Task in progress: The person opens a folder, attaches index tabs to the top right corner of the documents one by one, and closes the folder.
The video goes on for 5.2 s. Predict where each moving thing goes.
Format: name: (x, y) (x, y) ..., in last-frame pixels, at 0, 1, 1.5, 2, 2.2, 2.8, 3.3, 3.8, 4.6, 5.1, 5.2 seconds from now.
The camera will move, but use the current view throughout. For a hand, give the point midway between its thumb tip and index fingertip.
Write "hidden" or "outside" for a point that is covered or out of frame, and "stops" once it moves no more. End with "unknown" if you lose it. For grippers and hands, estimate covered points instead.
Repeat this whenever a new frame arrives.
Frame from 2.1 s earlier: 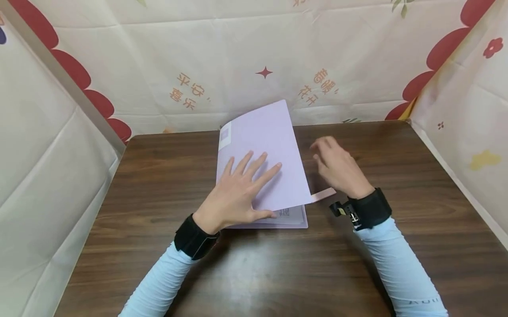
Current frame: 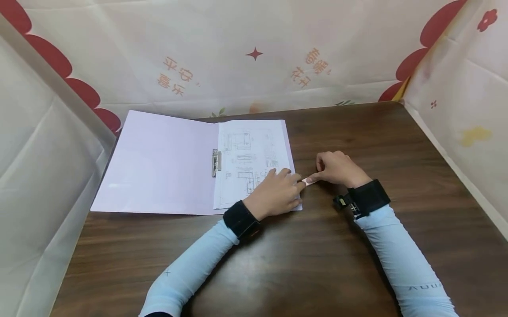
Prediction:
pink index tab: hidden (324, 171) (323, 150) (282, 124) (280, 122) (278, 121) (279, 120) (279, 123) (288, 121) stops

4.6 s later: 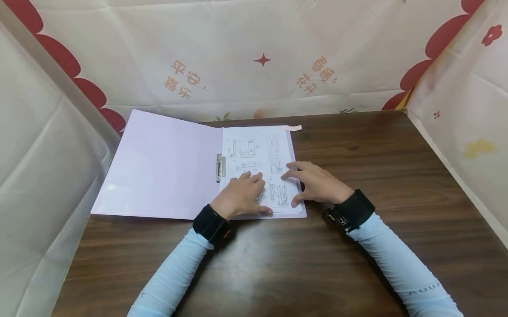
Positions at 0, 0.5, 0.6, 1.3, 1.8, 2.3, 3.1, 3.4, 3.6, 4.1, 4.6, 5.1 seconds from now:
technical drawing sheet: (258, 166) (260, 166) (260, 165) (198, 164) (190, 162) stops
pink index tab: (294, 128) (294, 128) (294, 128) (166, 106) (164, 117) stops
pink index tab: hidden hidden hidden hidden hidden (319, 184) (320, 184) (321, 184) (323, 183) (352, 170) (321, 157) (287, 128)
left hand: (276, 199) (267, 198) (263, 195) (191, 211) (233, 201) (292, 193) (319, 202) (319, 203) (319, 204) (320, 205) (298, 198) (274, 202)
right hand: (295, 192) (302, 168) (299, 181) (292, 194) (292, 194) (323, 175) (332, 177) (330, 180) (333, 180) (353, 172) (324, 153) (292, 125)

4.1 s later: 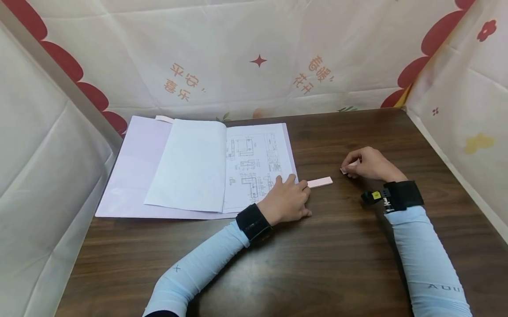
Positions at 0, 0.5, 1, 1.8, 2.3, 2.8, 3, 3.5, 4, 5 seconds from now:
technical drawing sheet: (260, 166) (260, 166) (260, 166) (260, 166) (260, 166) (260, 166) (260, 166) (260, 164) (259, 163) (194, 166)
pink index tab: (348, 167) (317, 155) (284, 127) (283, 127) (284, 127) (289, 126) (289, 126) (289, 126) (289, 126) (164, 115)
left hand: (317, 202) (295, 196) (272, 199) (271, 199) (271, 198) (270, 199) (271, 199) (273, 200) (264, 191) (189, 210)
right hand: (351, 169) (321, 151) (290, 124) (287, 126) (292, 123) unknown

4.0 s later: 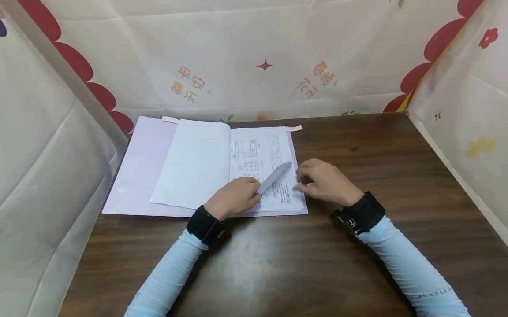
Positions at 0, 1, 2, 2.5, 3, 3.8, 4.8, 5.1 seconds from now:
technical drawing sheet: (263, 165) (199, 166) stops
pink index tab: (294, 129) (172, 116) (174, 120) stops
pink index tab: hidden hidden (315, 186) (318, 186) (323, 184) (345, 177) (300, 135) (288, 130)
left hand: (267, 192) (194, 209) (295, 193) (320, 204) (323, 205) (325, 206) (280, 199) (279, 200)
right hand: (304, 184) (297, 196) (327, 181) (329, 181) (334, 179) (352, 175) (305, 133) (293, 126)

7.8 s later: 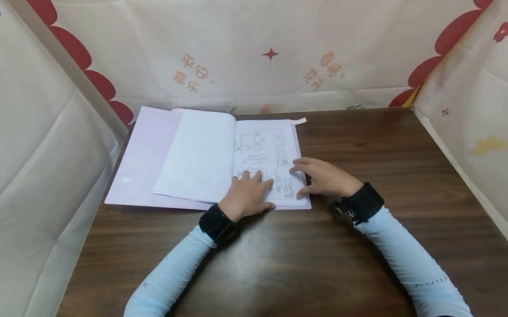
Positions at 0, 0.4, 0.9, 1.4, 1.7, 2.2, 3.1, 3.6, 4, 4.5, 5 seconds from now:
technical drawing sheet: (268, 161) (267, 159) (268, 159) (270, 153) (223, 141) (204, 157) stops
pink index tab: (298, 122) (298, 122) (298, 122) (302, 111) (216, 65) (182, 101) (181, 111) stops
pink index tab: hidden hidden hidden hidden hidden hidden (320, 181) (323, 181) (327, 180) stops
left hand: (282, 194) (284, 192) (280, 185) (255, 186) (216, 191) (201, 200) (272, 192) (322, 191) (331, 195) (331, 198) (331, 199)
right hand: (302, 183) (301, 184) (311, 166) (301, 185) (301, 185) (301, 186) (317, 169) (337, 177) (338, 176) (341, 173) (342, 177)

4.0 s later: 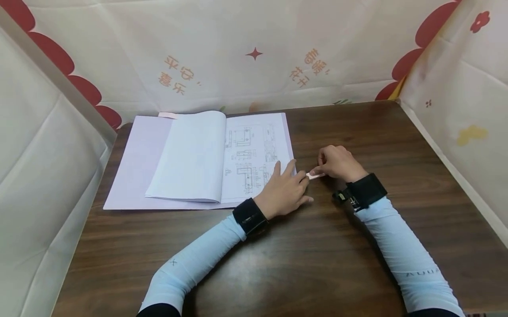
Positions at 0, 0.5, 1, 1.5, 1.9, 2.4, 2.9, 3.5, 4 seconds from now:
pink index tab: (314, 175) (317, 172) (317, 175) (341, 168) (330, 155) (300, 133) (283, 122) stops
left hand: (317, 190) (317, 193) (318, 194) (318, 195) (318, 196) (268, 188) (264, 193) stops
right hand: (324, 171) (327, 169) (328, 172) (344, 165) (337, 155) (306, 131) (288, 117) stops

